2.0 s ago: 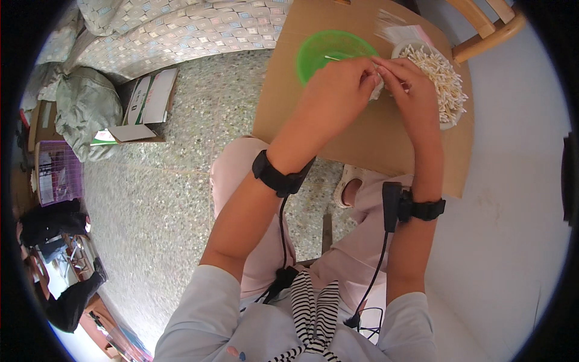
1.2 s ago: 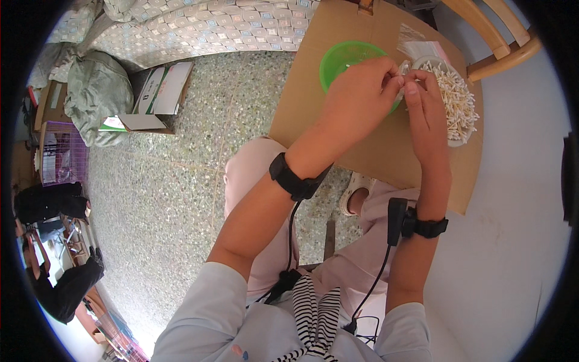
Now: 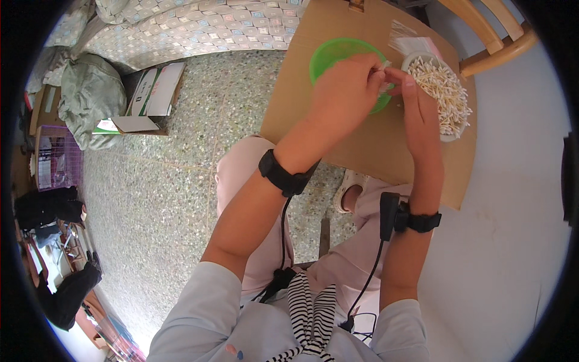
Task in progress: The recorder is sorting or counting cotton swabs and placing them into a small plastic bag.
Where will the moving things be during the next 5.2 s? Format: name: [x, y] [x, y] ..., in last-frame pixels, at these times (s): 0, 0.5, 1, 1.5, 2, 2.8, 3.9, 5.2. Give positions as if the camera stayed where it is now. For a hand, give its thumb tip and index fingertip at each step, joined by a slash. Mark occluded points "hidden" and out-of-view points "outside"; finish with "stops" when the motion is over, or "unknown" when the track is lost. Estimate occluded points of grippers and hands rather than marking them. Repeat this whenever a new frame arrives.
small clear zip bag of cotton swabs: [386, 81] [374, 89] [379, 92] [382, 91] [376, 92] stops
wooden cotton swab: hidden hidden hidden hidden [429, 93] [388, 64] [409, 74] [406, 78]
left hand: [381, 76]/[376, 73] [367, 81]/[358, 81] [372, 82]/[359, 83] [375, 86]/[366, 82] [379, 74]/[373, 59] [395, 71]/[400, 50] [405, 75]/[412, 55] [387, 81]/[389, 68]
right hand: [407, 79]/[388, 72] [432, 95]/[434, 86] [408, 92]/[419, 88] [424, 102]/[427, 102] [428, 96]/[427, 99] [380, 83]/[386, 74] [405, 80]/[414, 75] [411, 91]/[417, 81]

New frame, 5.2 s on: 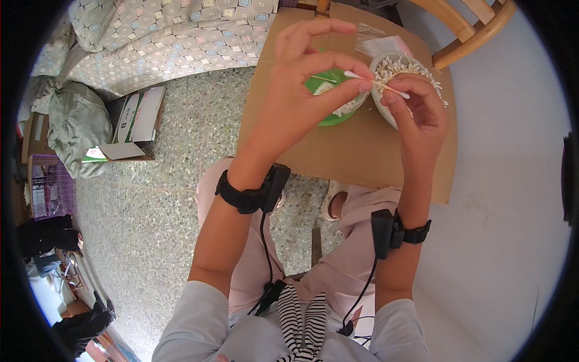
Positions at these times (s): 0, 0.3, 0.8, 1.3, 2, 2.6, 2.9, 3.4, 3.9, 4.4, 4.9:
small clear zip bag of cotton swabs: [344, 100] [344, 100] [344, 100] [344, 100] [348, 93] [351, 93] [355, 97] [358, 97] [359, 97] [347, 101] [358, 100]
wooden cotton swab: [377, 84] [377, 85] [383, 82] [383, 96] [372, 94] [367, 96] [360, 97] hidden hidden hidden hidden
left hand: [357, 89]/[359, 76] [355, 91]/[359, 74] [361, 84]/[357, 73] [352, 104]/[339, 93] [350, 100]/[340, 95] [348, 98]/[336, 92] [350, 97]/[339, 91] [354, 86]/[346, 80] [356, 85]/[347, 80] [346, 69]/[341, 68] [362, 86]/[357, 75]
right hand: [384, 96]/[389, 85] [384, 96]/[390, 86] [393, 94]/[394, 84] [397, 101]/[397, 93] [389, 99]/[388, 91] [383, 102]/[382, 96] [370, 103]/[371, 96] [365, 87]/[370, 78] [364, 90]/[367, 82] [353, 98]/[362, 77] [377, 83]/[378, 83]

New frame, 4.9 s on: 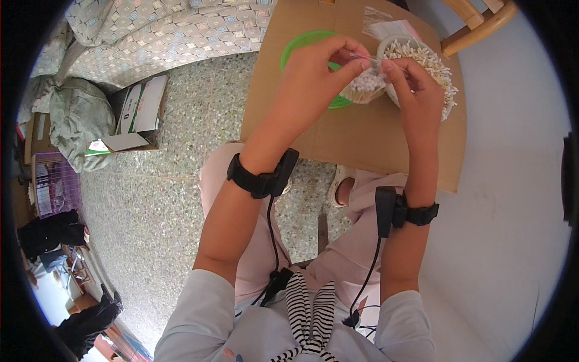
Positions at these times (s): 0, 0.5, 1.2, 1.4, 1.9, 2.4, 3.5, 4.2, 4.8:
left hand: [368, 69]/[362, 58] [370, 65]/[365, 59] [370, 56]/[365, 48] [372, 59]/[365, 49] [372, 68]/[368, 59] [376, 72]/[371, 61] [374, 67]/[370, 57] [371, 61]/[365, 51] [378, 80]/[373, 66]
right hand: [383, 66]/[385, 67] [386, 65]/[388, 63] [389, 64]/[389, 60] [381, 67]/[383, 60] [383, 72]/[384, 66] [389, 76]/[391, 71] [407, 78]/[403, 74] [399, 76]/[398, 69] [391, 79]/[396, 72]

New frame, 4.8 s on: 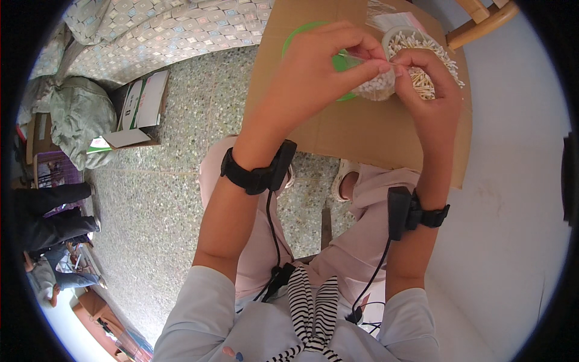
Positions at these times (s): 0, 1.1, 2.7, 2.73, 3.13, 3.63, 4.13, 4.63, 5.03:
small clear zip bag of cotton swabs: [375, 80] [376, 82] [395, 63] [394, 61] [387, 76] [381, 80] [374, 78] [378, 77] [380, 77]
left hand: [382, 70]/[376, 56] [376, 67]/[372, 56] [386, 80]/[376, 56] [387, 79]/[375, 57] [385, 74]/[378, 33] [379, 59]/[377, 48] [380, 57]/[375, 44] [384, 62]/[381, 48] [385, 62]/[381, 49]
right hand: [395, 70]/[400, 63] [395, 72]/[397, 65] [437, 56]/[429, 41] [437, 56]/[427, 38] [411, 54]/[412, 41] [400, 59]/[400, 51] [397, 60]/[398, 51] [402, 57]/[404, 49] [404, 61]/[405, 52]

